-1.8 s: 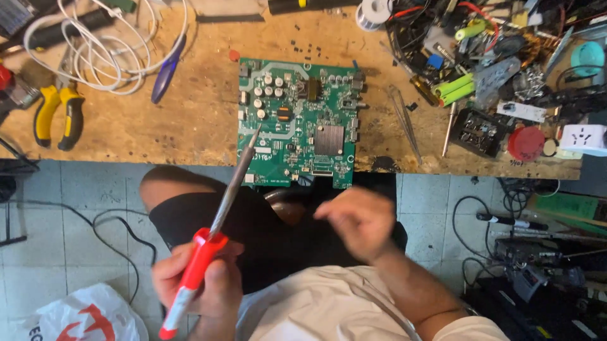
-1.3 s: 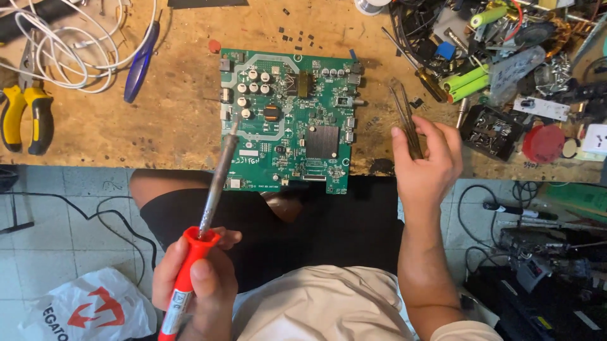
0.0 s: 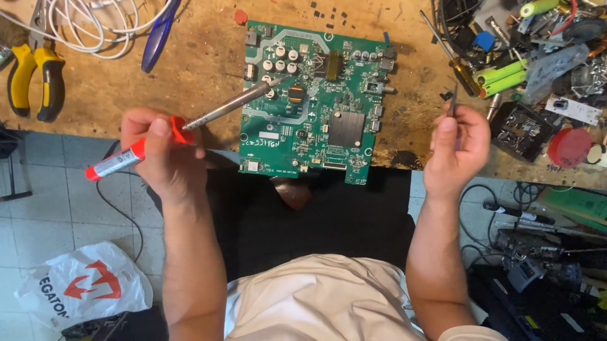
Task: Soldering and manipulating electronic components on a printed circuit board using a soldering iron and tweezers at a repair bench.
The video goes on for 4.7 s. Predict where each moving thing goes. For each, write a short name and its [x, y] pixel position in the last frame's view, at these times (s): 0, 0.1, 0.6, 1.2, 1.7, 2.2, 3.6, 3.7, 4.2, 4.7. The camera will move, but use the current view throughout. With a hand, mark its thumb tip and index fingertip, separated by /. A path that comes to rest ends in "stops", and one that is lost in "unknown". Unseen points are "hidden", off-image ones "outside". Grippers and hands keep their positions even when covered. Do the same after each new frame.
red-handled soldering iron: [180, 130] [177, 129] [187, 137] [191, 143] [180, 137] [162, 118] [172, 124] [171, 126] [174, 125] [174, 135]
curved metal tweezers: [451, 108] [447, 106] [440, 109] [440, 108] [434, 111] [432, 118] stops
left hand: [159, 117]/[158, 122] [157, 120]/[159, 124] [171, 124]/[167, 132] [179, 128]/[172, 137] [163, 126]/[164, 131] [153, 126]/[151, 121] [162, 130]/[153, 125] [163, 133]/[154, 127] [163, 131]/[154, 127] [162, 137]/[156, 137]
right hand: [448, 118]/[449, 107] [446, 117]/[448, 106] [439, 116]/[444, 109] [438, 114]/[443, 107] [432, 115]/[439, 110] [429, 127]/[437, 121] [425, 123]/[434, 118] stops

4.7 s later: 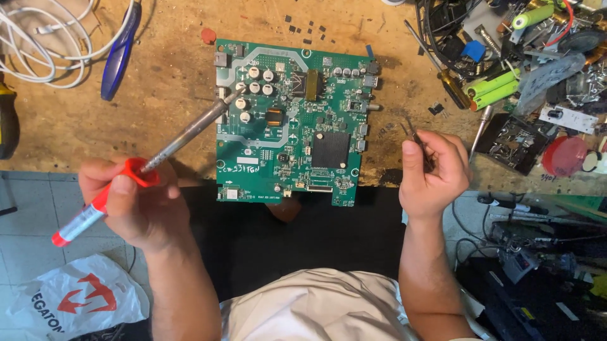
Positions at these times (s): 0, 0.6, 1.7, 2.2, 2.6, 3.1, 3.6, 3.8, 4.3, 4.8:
red-handled soldering iron: [141, 172] [193, 222] [199, 228] [218, 220] [191, 233] [174, 242] [194, 240] [172, 245] [181, 252] [190, 252]
curved metal tweezers: [418, 143] [398, 139] [395, 120] [392, 128] stops
left hand: [126, 177]/[121, 176] [204, 221]/[184, 228] [212, 230]/[190, 242] [231, 220]/[212, 230] [198, 241]/[178, 243] [174, 250]/[154, 256] [192, 241]/[180, 249] [164, 252]/[153, 259] [165, 255]/[163, 264] [175, 250]/[171, 268]
right hand: [409, 141]/[419, 134] [388, 141]/[398, 128] [390, 131]/[400, 121] [391, 130]/[398, 121] [391, 132]/[397, 123] stops

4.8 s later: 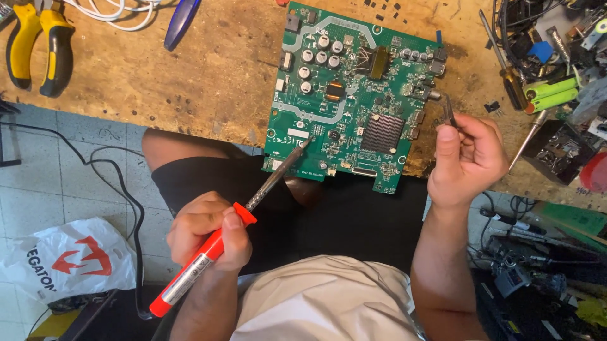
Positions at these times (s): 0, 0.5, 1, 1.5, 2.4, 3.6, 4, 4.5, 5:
red-handled soldering iron: [243, 216] [221, 198] [194, 118] [203, 119] stops
left hand: [231, 211]/[221, 230] [204, 196]/[198, 209] [192, 92]/[170, 109] [201, 94]/[181, 112] [200, 96]/[179, 112] [201, 96]/[179, 112] [202, 96]/[181, 112] stops

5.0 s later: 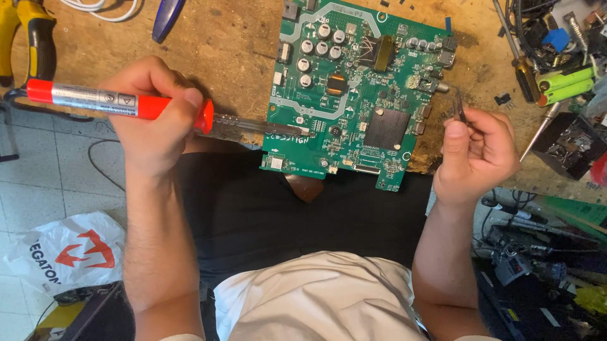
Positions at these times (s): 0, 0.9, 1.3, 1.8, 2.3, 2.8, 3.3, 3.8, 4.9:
red-handled soldering iron: [201, 117] [200, 117] [203, 101] [199, 104] stops
left hand: [196, 92]/[179, 109] [195, 93]/[176, 110] [203, 74]/[178, 93] [198, 77]/[171, 95] stops

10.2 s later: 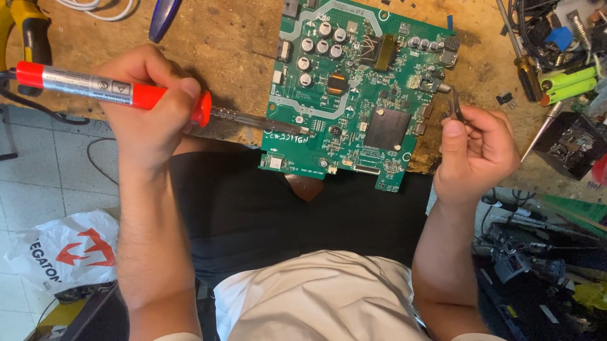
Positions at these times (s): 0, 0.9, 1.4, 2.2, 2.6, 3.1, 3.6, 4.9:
red-handled soldering iron: [198, 108] [197, 110] [195, 110] [200, 110] [201, 110] [195, 107] [185, 108] [254, 57]
curved metal tweezers: [458, 113] [457, 113] [457, 113] [456, 112] [443, 138] [424, 153] [433, 150] outside
left hand: [194, 81]/[172, 101] [196, 82]/[173, 102] [193, 81]/[170, 102] [195, 83]/[173, 102] [197, 81]/[174, 101] [190, 82]/[166, 99] [179, 77]/[158, 100] [270, 55]/[251, 64]
right hand: [453, 120]/[462, 110] [452, 119]/[462, 109] [452, 119]/[461, 109] [450, 118]/[460, 108] [430, 135]/[435, 125] [411, 154]/[411, 142] [417, 148]/[422, 135] outside

